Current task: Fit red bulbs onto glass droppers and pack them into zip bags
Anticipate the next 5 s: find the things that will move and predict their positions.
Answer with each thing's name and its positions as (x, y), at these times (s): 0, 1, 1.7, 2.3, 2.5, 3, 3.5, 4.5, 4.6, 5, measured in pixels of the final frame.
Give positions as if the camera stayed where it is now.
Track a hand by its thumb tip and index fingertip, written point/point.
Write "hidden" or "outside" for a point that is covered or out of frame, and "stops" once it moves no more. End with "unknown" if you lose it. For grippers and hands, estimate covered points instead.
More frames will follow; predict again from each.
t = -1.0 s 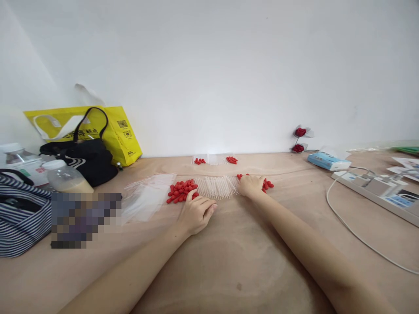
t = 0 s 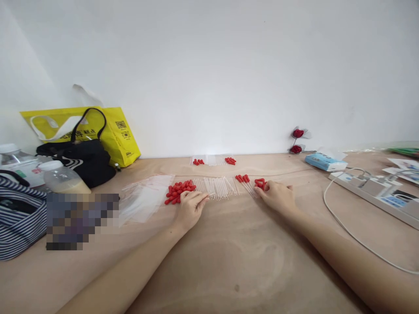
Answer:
glass dropper tube: (207, 197) (216, 203) (218, 206) (217, 206) (218, 205) (217, 205) (218, 206) (224, 193) (236, 184) (249, 188)
red rubber bulb: (258, 186) (225, 202) (227, 205) (226, 206) (226, 205) (226, 205) (226, 206) (234, 180) (245, 169) (247, 177)
left hand: (208, 198)/(210, 196) (211, 204)/(216, 201) (211, 206)/(218, 206) (211, 206)/(218, 207) (211, 206)/(219, 207) (215, 207)/(218, 203) (216, 208)/(219, 208) (214, 205)/(216, 192) (213, 204)/(215, 194) (213, 206)/(216, 202)
right hand: (256, 189)/(263, 194) (224, 206)/(222, 204) (223, 208)/(224, 209) (222, 209)/(221, 209) (220, 208)/(220, 208) (222, 208)/(221, 205) (222, 208)/(222, 207) (236, 175)/(232, 171) (242, 167)/(241, 166) (244, 174)/(244, 174)

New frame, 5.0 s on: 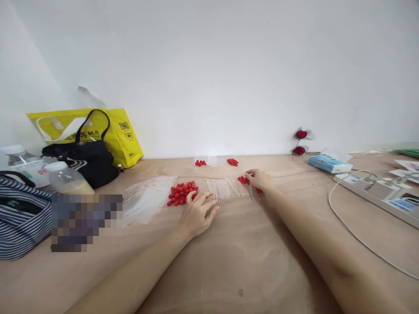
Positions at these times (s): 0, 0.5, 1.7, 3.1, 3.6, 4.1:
glass dropper tube: hidden (232, 187) (209, 206) (207, 196) (209, 198) (220, 202)
red rubber bulb: hidden hidden hidden (264, 188) (262, 187) (231, 204)
left hand: (216, 207)/(218, 204) (217, 208)/(219, 207) (209, 195)/(210, 199) (211, 198)/(211, 199) (210, 199)/(213, 196) (214, 204)/(218, 203)
right hand: (246, 175)/(246, 175) (229, 186)/(236, 188) (244, 183)/(251, 186) (260, 186)/(267, 189) (260, 186)/(264, 187) (235, 209)/(230, 204)

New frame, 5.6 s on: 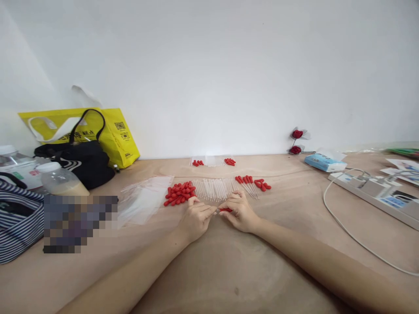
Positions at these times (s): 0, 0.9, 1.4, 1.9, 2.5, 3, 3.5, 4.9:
glass dropper tube: (217, 210) (218, 208) (218, 207) (217, 206) (251, 185) (251, 188) hidden hidden
red rubber bulb: (225, 210) (228, 208) (227, 207) (227, 204) (252, 172) (248, 176) hidden (250, 179)
glass dropper tube: hidden hidden hidden hidden hidden hidden (235, 189) (203, 195)
left hand: (213, 211)/(219, 213) (215, 209)/(216, 213) (214, 208)/(216, 212) (215, 207)/(216, 211) (214, 206)/(217, 210) (213, 207)/(216, 212) (213, 207)/(216, 213) (205, 197)/(205, 199)
right hand: (221, 213)/(219, 212) (223, 210)/(224, 209) (225, 210)/(220, 209) (225, 211)/(221, 203) (248, 174)/(248, 171) (243, 176)/(245, 176) (239, 187)/(240, 189) (244, 185)/(251, 193)

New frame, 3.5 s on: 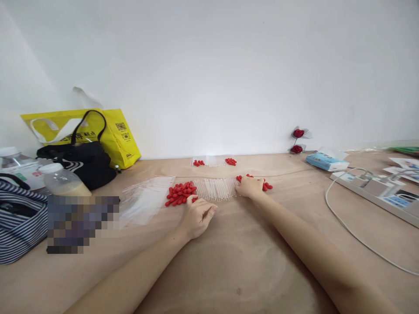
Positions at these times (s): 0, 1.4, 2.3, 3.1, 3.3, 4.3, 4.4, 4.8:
glass dropper tube: (236, 188) (204, 195) (201, 195) (213, 200) (218, 203) (218, 208) stops
red rubber bulb: hidden hidden (267, 179) (231, 194) (228, 202) (227, 207) stops
left hand: (215, 208)/(217, 213) (206, 197)/(206, 199) (202, 196)/(205, 194) (212, 203)/(213, 202) (213, 204)/(215, 204) (214, 209)/(217, 209) stops
right hand: (240, 187)/(241, 189) (245, 185)/(252, 193) (264, 181)/(267, 183) (232, 192)/(231, 192) (225, 206)/(224, 205) (222, 211)/(222, 211) (221, 211)/(222, 210) (223, 214)/(223, 210)

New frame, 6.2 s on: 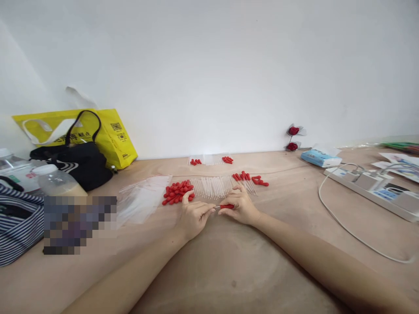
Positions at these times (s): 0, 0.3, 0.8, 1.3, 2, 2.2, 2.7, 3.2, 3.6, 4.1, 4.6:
glass dropper tube: (216, 208) (216, 207) (216, 199) (251, 185) hidden hidden hidden hidden hidden hidden hidden
red rubber bulb: (226, 207) (226, 206) (226, 192) (249, 173) hidden hidden hidden hidden hidden hidden hidden
glass dropper tube: hidden hidden hidden hidden (232, 186) (231, 186) (203, 191) (205, 194) (207, 197) (211, 199) (213, 200)
red rubber bulb: hidden hidden hidden hidden hidden hidden hidden hidden (265, 181) (221, 197) (221, 200)
left hand: (213, 208)/(216, 209) (214, 209)/(217, 210) (212, 205)/(217, 201) (211, 203)/(215, 200) (212, 205)/(216, 207) (212, 206)/(216, 208) (205, 193)/(210, 197) (204, 198)/(207, 194) (205, 200)/(208, 196) (206, 202)/(211, 197) (206, 202)/(212, 199)
right hand: (218, 212)/(222, 209) (218, 214)/(220, 211) (219, 195)/(217, 195) (246, 175)/(249, 174) (234, 185)/(237, 187) (233, 185)/(236, 187) (205, 199)/(208, 207) (256, 176)/(263, 177) (260, 179)/(262, 184) (225, 199)/(222, 194) (221, 203)/(218, 203)

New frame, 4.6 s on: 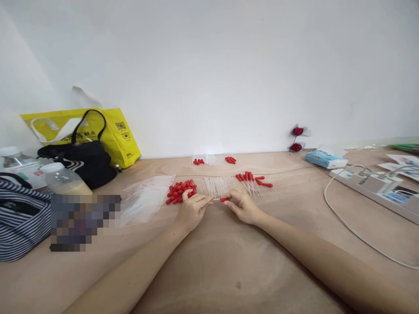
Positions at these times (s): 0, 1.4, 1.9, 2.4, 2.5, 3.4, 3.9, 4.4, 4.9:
glass dropper tube: (216, 200) (218, 204) (218, 203) (219, 204) (216, 203) (248, 185) hidden hidden hidden
red rubber bulb: (225, 200) (226, 204) (228, 202) (228, 203) (226, 199) (243, 172) hidden hidden hidden
glass dropper tube: hidden hidden hidden hidden hidden hidden (233, 186) (226, 185) (206, 194)
left hand: (210, 202)/(215, 198) (213, 206)/(219, 205) (215, 206)/(218, 204) (214, 205)/(218, 204) (214, 205)/(218, 203) (213, 204)/(216, 203) (213, 204)/(217, 206) (211, 201)/(215, 202) (202, 191)/(205, 191)
right hand: (225, 202)/(221, 203) (222, 208)/(219, 207) (224, 204)/(225, 205) (225, 209)/(223, 202) (225, 211)/(224, 196) (241, 174)/(240, 174) (234, 182)/(238, 185) (227, 186)/(230, 191) (222, 194)/(226, 197)

